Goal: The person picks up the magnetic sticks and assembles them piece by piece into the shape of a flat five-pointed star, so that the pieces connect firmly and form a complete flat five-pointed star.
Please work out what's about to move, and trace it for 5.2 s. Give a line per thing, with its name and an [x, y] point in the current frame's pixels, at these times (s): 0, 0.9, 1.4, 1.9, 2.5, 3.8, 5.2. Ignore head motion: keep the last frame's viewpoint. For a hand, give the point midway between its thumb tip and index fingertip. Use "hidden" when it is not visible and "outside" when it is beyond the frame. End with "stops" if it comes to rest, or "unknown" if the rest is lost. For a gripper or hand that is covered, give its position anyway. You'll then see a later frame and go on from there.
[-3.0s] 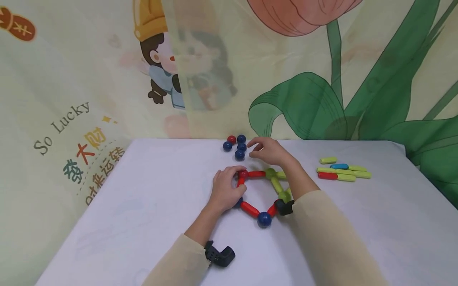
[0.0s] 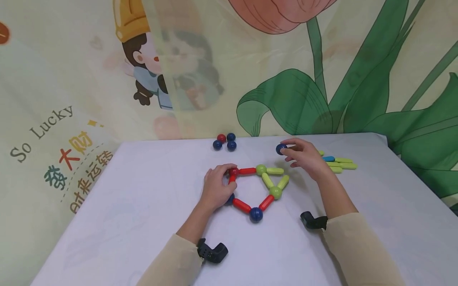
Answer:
magnetic stick-and-ball star frame: [255, 190] [255, 190] [255, 190] [256, 190] [264, 191] [268, 192] [268, 193]
dark blue magnetic ball: [281, 149] [289, 170] [288, 171] [288, 172] [280, 161] [262, 158] [262, 158]
right hand: [280, 147] [288, 168] [289, 170] [288, 170] [283, 169] [282, 181] [317, 166]

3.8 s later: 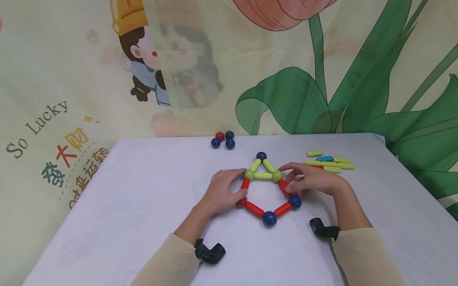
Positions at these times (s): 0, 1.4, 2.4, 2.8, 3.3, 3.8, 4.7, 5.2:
red magnetic stick: [317, 168] [313, 169] [308, 167] [296, 171] [292, 175] [292, 178] stops
right hand: [281, 181] [316, 165] [306, 170] [295, 174] [290, 179] [290, 181] [311, 167] [329, 169]

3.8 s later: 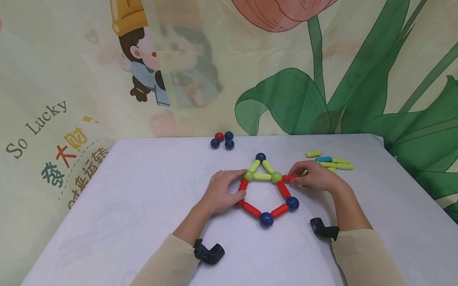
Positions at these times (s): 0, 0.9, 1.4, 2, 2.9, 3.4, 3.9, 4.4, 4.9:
lime green magnetic stick: hidden hidden [327, 172] [321, 172] [317, 172] [310, 187] [303, 193] [299, 193] [297, 195]
right hand: [289, 181] [310, 167] [328, 169] [321, 175] [316, 172] [309, 188] [302, 193] [302, 188] [298, 169]

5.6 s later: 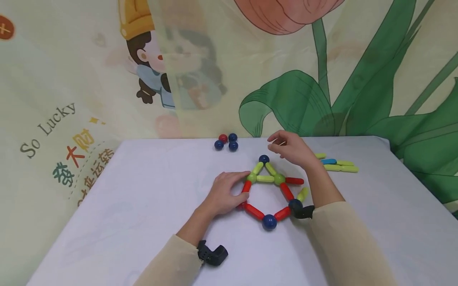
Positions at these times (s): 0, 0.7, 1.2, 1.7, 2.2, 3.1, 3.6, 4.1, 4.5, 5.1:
magnetic stick-and-ball star frame: [268, 195] [261, 196] [255, 197] [255, 198] [261, 200] [262, 199] stops
dark blue magnetic ball: [233, 146] [233, 146] [235, 147] [236, 148] [250, 138] [288, 152] [305, 175] [304, 186] stops
left hand: [248, 183] [244, 187] [241, 189] stops
right hand: [268, 145] [239, 143] [233, 147] [235, 149] [249, 138] [286, 151] [303, 174] [302, 186] stops

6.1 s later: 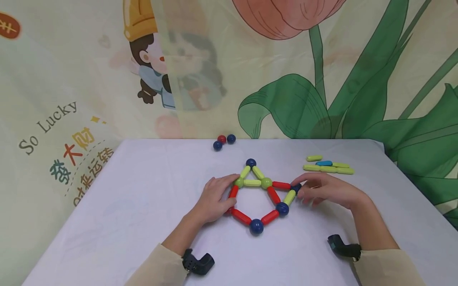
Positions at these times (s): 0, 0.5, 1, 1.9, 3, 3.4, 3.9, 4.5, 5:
dark blue magnetic ball: [251, 163] [251, 163] [243, 164] [222, 172] [217, 178] stops
red magnetic stick: [282, 186] [282, 185] [278, 179] [256, 166] [250, 167] stops
lime green magnetic stick: [290, 198] [290, 201] [289, 187] [269, 167] [263, 167] stops
dark blue magnetic ball: [297, 188] [296, 186] [292, 177] [263, 158] [255, 158] stops
lime green magnetic stick: [312, 168] [312, 168] [312, 168] [312, 168] [312, 168] [311, 167] [311, 171] [303, 168] [291, 175]
left hand: [237, 188] [237, 188] [235, 190] [232, 192] [220, 177] stops
right hand: [294, 193] [286, 212] [288, 202] [285, 189] [284, 183] [312, 167] [309, 172] [300, 171] [287, 178]

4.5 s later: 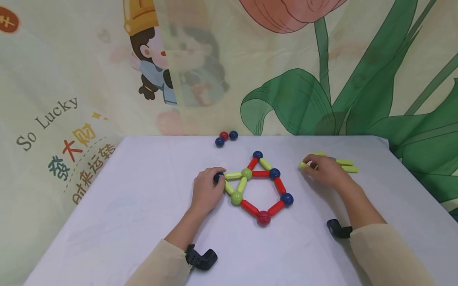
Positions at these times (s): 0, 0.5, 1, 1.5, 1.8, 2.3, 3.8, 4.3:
lime green magnetic stick: [306, 165] [294, 172] [289, 174] stops
lime green magnetic stick: [333, 167] [333, 167] [333, 167] [333, 167] [333, 167] hidden [319, 170] [311, 174]
right hand: [303, 168] [290, 175] [285, 177] [285, 177] [288, 177] [308, 169] [313, 172] [305, 177]

